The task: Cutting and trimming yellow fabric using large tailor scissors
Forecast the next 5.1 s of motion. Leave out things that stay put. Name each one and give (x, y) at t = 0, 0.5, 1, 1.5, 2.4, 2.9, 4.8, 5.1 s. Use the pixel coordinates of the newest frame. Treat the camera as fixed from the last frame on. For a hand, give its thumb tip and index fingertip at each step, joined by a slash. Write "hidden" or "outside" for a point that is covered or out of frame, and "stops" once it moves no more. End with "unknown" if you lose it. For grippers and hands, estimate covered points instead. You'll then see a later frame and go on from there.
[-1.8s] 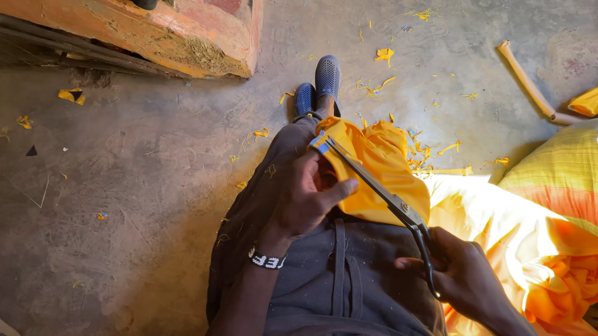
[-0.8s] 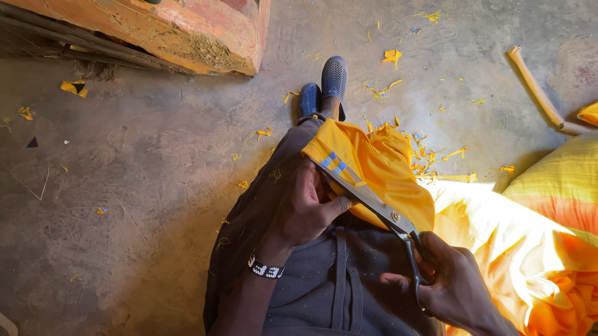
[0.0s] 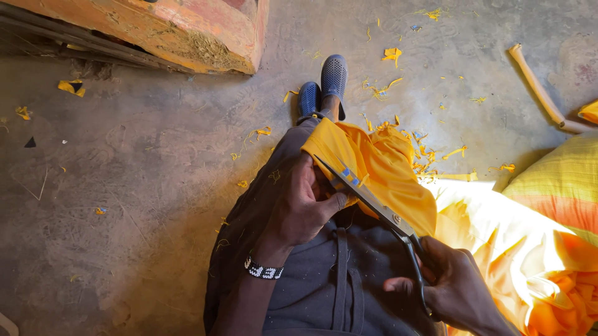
large black-handled tailor scissors: (391, 217) (385, 212) (393, 220) (386, 218) (393, 223) (389, 222) (356, 326) (356, 326)
yellow garment with blue stripes: (376, 173) (379, 171) (379, 170) (381, 170) (389, 173) (383, 177) hidden outside
left hand: (349, 198)/(345, 144) (353, 206)/(348, 167) (342, 196)/(343, 163) (355, 205)/(347, 178) (353, 207)/(349, 174) (356, 213)/(346, 172) (425, 183)/(427, 179) (394, 167)/(399, 165)
right hand: (388, 290)/(416, 276) (379, 283)/(407, 269) (388, 289)/(422, 278) (379, 293)/(419, 274) (387, 299)/(422, 284) (383, 298)/(418, 281) unknown

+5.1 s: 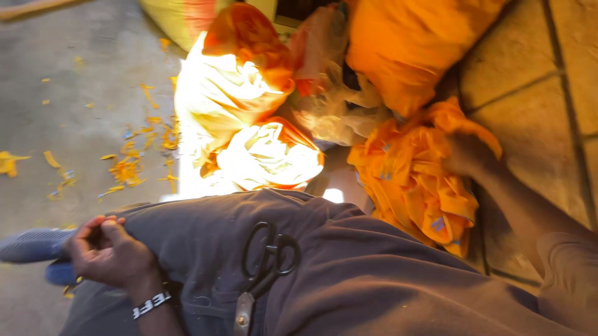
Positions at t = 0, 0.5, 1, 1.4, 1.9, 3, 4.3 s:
yellow garment with blue stripes: (420, 168) (348, 188) (348, 188) (348, 188) (348, 188) (348, 188) hidden
yellow fabric shorts: hidden hidden hidden hidden (264, 186) (174, 149) (124, 241)
left hand: (104, 226)/(100, 223) (122, 241)/(119, 237) (121, 241)/(116, 239) (118, 243)/(116, 239) (121, 251)/(117, 250) (109, 238)/(56, 229) (88, 290)/(92, 281)
right hand: (437, 155)/(440, 135) (310, 126)/(310, 110) (286, 109)/(285, 100) (288, 113)/(288, 107) (279, 212)/(293, 207) (161, 118)/(147, 106) (83, 193)/(88, 188)

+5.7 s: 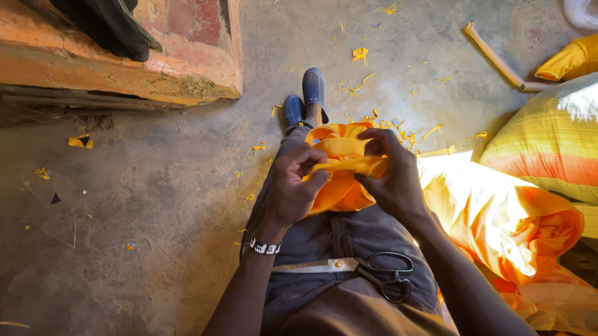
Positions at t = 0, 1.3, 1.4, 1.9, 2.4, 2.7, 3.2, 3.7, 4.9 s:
large black-handled tailor scissors: (343, 265) (343, 265) (343, 265) (343, 265) (331, 293) (340, 284) (341, 184) (342, 178) (335, 177)
yellow fabric shorts: (344, 170) (484, 131) (472, 121) (326, 186) (338, 190) (335, 193) stops
left hand: (325, 174)/(328, 170) (420, 146)/(421, 151) (370, 157)/(376, 156) (272, 212)/(264, 204) (287, 188)/(280, 180) (283, 185)/(281, 188) (278, 186)/(277, 184) (267, 186)/(271, 184) (269, 188)/(274, 188)

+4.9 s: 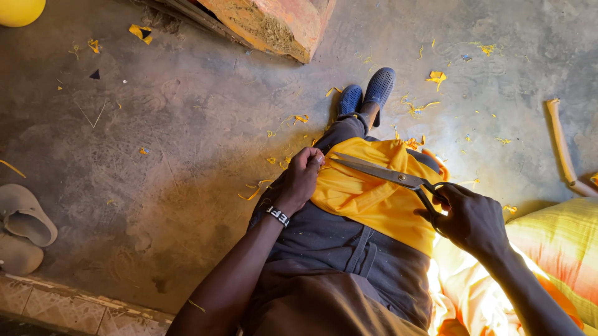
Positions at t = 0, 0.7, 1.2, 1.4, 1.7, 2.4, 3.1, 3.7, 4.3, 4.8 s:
left hand: (319, 160)/(323, 162) (322, 160)/(324, 159) (318, 153)/(322, 154) (313, 151)/(317, 152) (327, 156)/(323, 163) (316, 154)/(314, 163) (320, 158)/(314, 165) (317, 152)/(320, 153) (321, 148)/(324, 150) (324, 148)/(325, 149)
right hand: (420, 214)/(441, 206) (427, 210)/(436, 206) (413, 215)/(427, 205) (417, 216)/(427, 202) (413, 225)/(431, 217) (421, 224)/(437, 216) (424, 221)/(437, 212) (412, 222)/(426, 212) (423, 217)/(415, 208) (410, 220)/(420, 208)

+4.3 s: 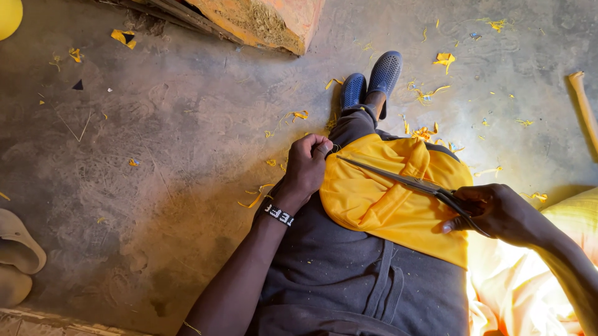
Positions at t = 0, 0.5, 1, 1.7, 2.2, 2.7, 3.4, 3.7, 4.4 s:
large black-handled tailor scissors: (418, 185) (411, 181) (428, 163) (369, 100) (563, 94) (499, 139) (417, 196) (424, 193) (456, 239)
yellow fabric shorts: (397, 194) (396, 195) (395, 196) (405, 200) (438, 189) (527, 196) (393, 171) (392, 174) (389, 177)
left hand: (326, 146)/(329, 148) (330, 146)/(331, 148) (297, 156)/(285, 134) (356, 175)/(351, 168) (369, 187)/(384, 165) (377, 101)/(386, 84) (347, 202)/(360, 198) (358, 216)/(354, 211) (351, 193)/(348, 194)
right hand: (453, 220)/(442, 210) (438, 226)/(449, 210) (447, 209)/(451, 196) (384, 154)/(394, 141) (552, 161)/(564, 145) outside (420, 258)/(429, 241) (418, 253)/(433, 246) (475, 310)/(505, 294)

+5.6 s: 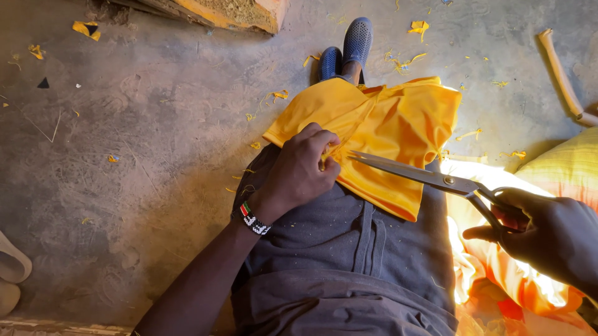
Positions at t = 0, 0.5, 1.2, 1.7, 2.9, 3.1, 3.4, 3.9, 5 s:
large black-handled tailor scissors: (446, 182) (445, 183) (422, 172) (402, 162) (398, 168) (399, 170) (404, 169) (383, 136) (533, 95)
yellow fabric shorts: (374, 135) (376, 136) (374, 133) (377, 134) (377, 136) (378, 136) (380, 138) (366, 143) (409, 146)
left hand: (329, 161)/(334, 145) (327, 154)/(331, 158) (322, 150)/(324, 147) (322, 147)/(324, 144) (315, 146)/(317, 147) (317, 148)/(318, 150) (307, 142)/(308, 141) (266, 151)/(253, 148) (309, 105)/(313, 74)
right hand: (475, 241)/(510, 228) (470, 245)/(496, 227) (448, 209)/(488, 210) (425, 204)/(455, 176) (433, 209)/(450, 192) (431, 209)/(451, 197) (428, 212)/(455, 204) (391, 196)/(407, 185) (506, 171)/(516, 152)

